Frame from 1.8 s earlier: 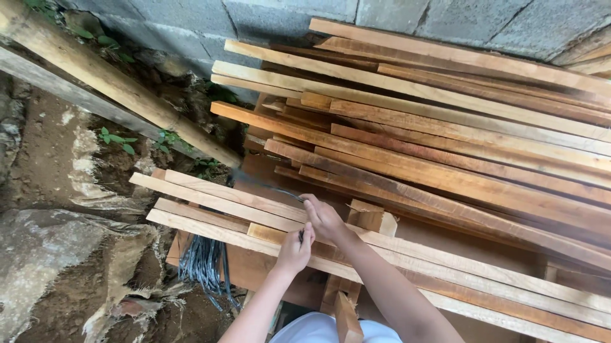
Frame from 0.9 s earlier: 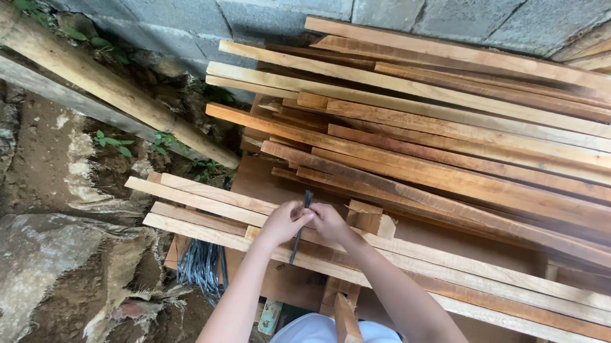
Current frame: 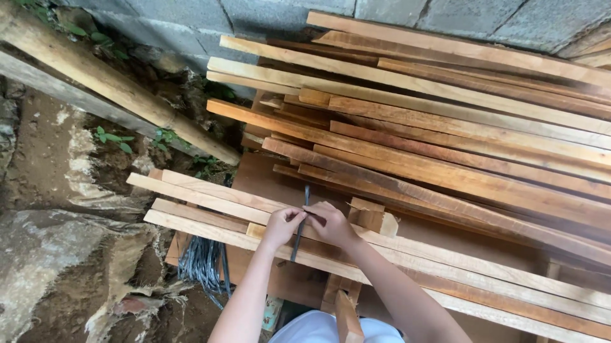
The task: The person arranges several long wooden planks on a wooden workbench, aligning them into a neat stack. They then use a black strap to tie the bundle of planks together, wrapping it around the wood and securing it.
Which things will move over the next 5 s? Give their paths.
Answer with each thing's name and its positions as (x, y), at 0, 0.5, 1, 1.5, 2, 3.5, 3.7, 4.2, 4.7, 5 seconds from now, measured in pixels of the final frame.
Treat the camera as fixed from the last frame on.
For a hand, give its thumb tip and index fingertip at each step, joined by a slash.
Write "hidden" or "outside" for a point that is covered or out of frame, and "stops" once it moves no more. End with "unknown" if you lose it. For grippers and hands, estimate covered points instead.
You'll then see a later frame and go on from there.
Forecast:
left hand: (304, 216)/(305, 215) (303, 216)/(302, 214) (313, 208)/(300, 222) (301, 229)/(305, 246) (305, 234)/(304, 247) (305, 218)/(303, 229) (307, 223)/(312, 234) (302, 222)/(304, 235) (304, 229)/(305, 237) (302, 229)/(303, 240)
right hand: (309, 216)/(304, 213) (308, 226)/(307, 218) (311, 196)/(305, 208) (311, 192)/(306, 200) (309, 199)/(303, 202) (311, 193)/(304, 199) (308, 197)/(307, 202) (310, 202)/(308, 209) (312, 198)/(306, 203) (311, 197)/(305, 202)

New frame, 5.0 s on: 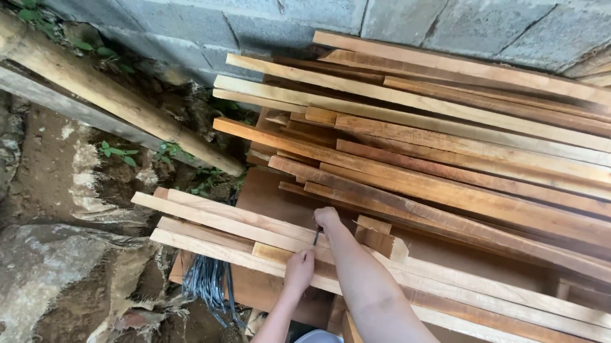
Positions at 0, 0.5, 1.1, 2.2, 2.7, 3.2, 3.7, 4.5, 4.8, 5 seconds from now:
left hand: (311, 251)/(313, 262) (316, 248)/(317, 261) (315, 252)/(318, 264) (315, 252)/(320, 261) (316, 251)/(318, 266) (317, 253)/(319, 266) (315, 253)/(317, 269) (308, 182)/(319, 194) (302, 219)/(300, 209) (321, 212)/(312, 208)
right hand: (319, 215)/(313, 220) (330, 232)/(335, 243) (329, 228)/(329, 240) (317, 212)/(312, 219) (316, 218)/(318, 225) (318, 228)/(318, 227) (317, 218)/(317, 214) (315, 217)/(314, 228) stops

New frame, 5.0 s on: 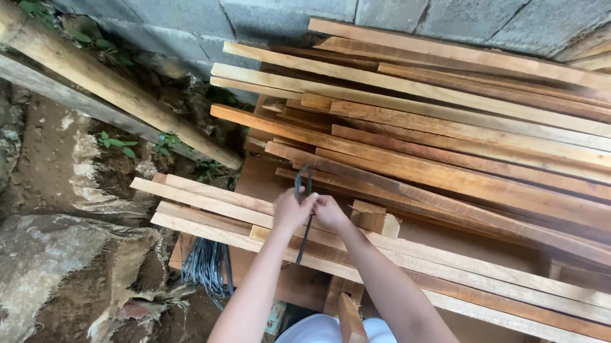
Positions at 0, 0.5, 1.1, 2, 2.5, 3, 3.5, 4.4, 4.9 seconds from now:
left hand: (314, 194)/(305, 191) (305, 220)/(306, 232) (312, 242)/(313, 239) (303, 235)/(307, 233) (306, 182)/(304, 188) (302, 208)/(304, 208) (304, 204)/(303, 203) (306, 206)/(305, 205) (298, 203)/(297, 203)
right hand: (309, 200)/(307, 207) (307, 198)/(310, 192) (311, 195)/(307, 201) (316, 200)/(310, 201) (305, 207)/(305, 209) (310, 200)/(309, 203) (308, 208)/(307, 198) (314, 203)/(324, 207) (324, 228)/(330, 230)

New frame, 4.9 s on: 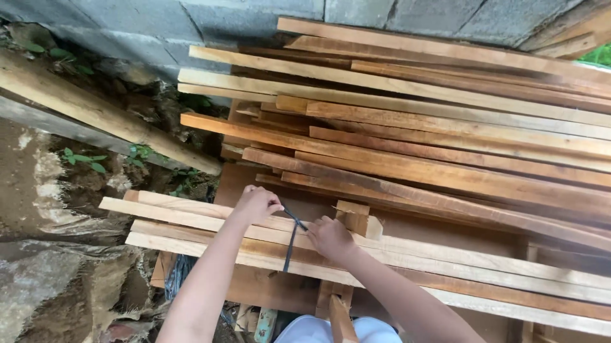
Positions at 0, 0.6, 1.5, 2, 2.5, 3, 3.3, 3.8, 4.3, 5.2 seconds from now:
black plastic strap: hidden hidden hidden hidden hidden hidden hidden (215, 289) (210, 281) (205, 273)
left hand: (280, 208)/(278, 208) (287, 199)/(285, 200) (291, 212)/(291, 212) (292, 213)/(291, 215) (286, 274)/(273, 233) (284, 289)/(269, 255) (235, 291)/(239, 286) (216, 290)/(211, 284) (211, 288)/(210, 291) (208, 284)/(208, 283)
right hand: (306, 232)/(313, 234) (294, 202)/(290, 207) (291, 190)/(288, 199) (291, 188)/(286, 194) (295, 276)/(300, 219) (294, 286)/(299, 224) (290, 264)/(302, 249) (226, 286)/(232, 277) (229, 283)/(237, 276) (224, 272)/(232, 281)

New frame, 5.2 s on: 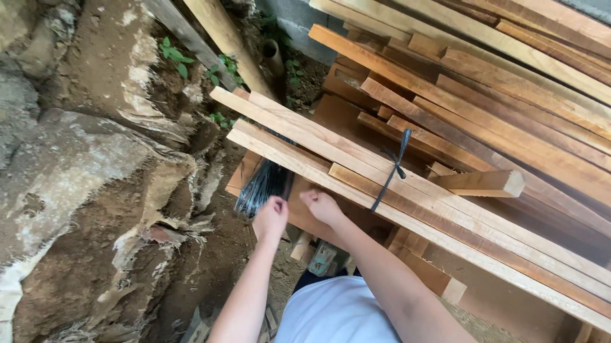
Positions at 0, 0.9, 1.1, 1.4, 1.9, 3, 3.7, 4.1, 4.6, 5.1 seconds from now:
black plastic strap: (285, 193) (348, 193) (407, 201) (514, 227) (606, 264) outside outside outside outside (510, 301)
left hand: (285, 204)/(283, 205) (334, 205)/(336, 211) (401, 216)/(398, 220) (522, 260)/(511, 244) (535, 286)/(563, 252) (572, 300)/(573, 254) outside/(565, 253) outside (549, 288)/(559, 249) (505, 229)/(502, 208)
right hand: (306, 197)/(308, 209) (358, 204)/(347, 206) (413, 212)/(402, 211) (506, 231)/(494, 236) (606, 281)/(602, 279) outside/(604, 320) outside/(593, 290) outside/(589, 286) outside (530, 316)/(522, 318)

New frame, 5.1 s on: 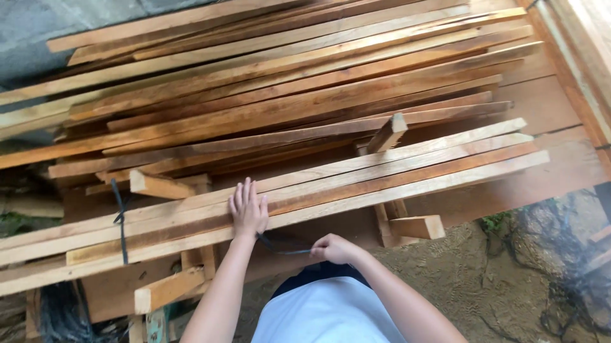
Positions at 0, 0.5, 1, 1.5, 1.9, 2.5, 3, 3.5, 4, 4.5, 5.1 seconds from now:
black plastic strap: (294, 252) (345, 249) (310, 243) (327, 159) (329, 155) (335, 185) (329, 167) (327, 158) stops
left hand: (265, 198)/(255, 183) (272, 194)/(256, 180) (317, 162)/(304, 172) (329, 154)/(329, 165) (330, 158)/(324, 164) (329, 158)/(332, 168) (318, 145)/(327, 150) (335, 161)/(339, 158) (320, 155)/(300, 147) (325, 151)/(329, 160) (327, 162)/(326, 163)
right hand: (314, 251)/(313, 257) (350, 223)/(342, 219) (328, 227)/(325, 225) (325, 229)/(325, 228) (341, 210)/(341, 227) (347, 134)/(332, 151) (338, 179)/(336, 181) (329, 169)/(325, 169) (331, 158)/(326, 173) (333, 155)/(329, 163) (331, 165)/(328, 157)

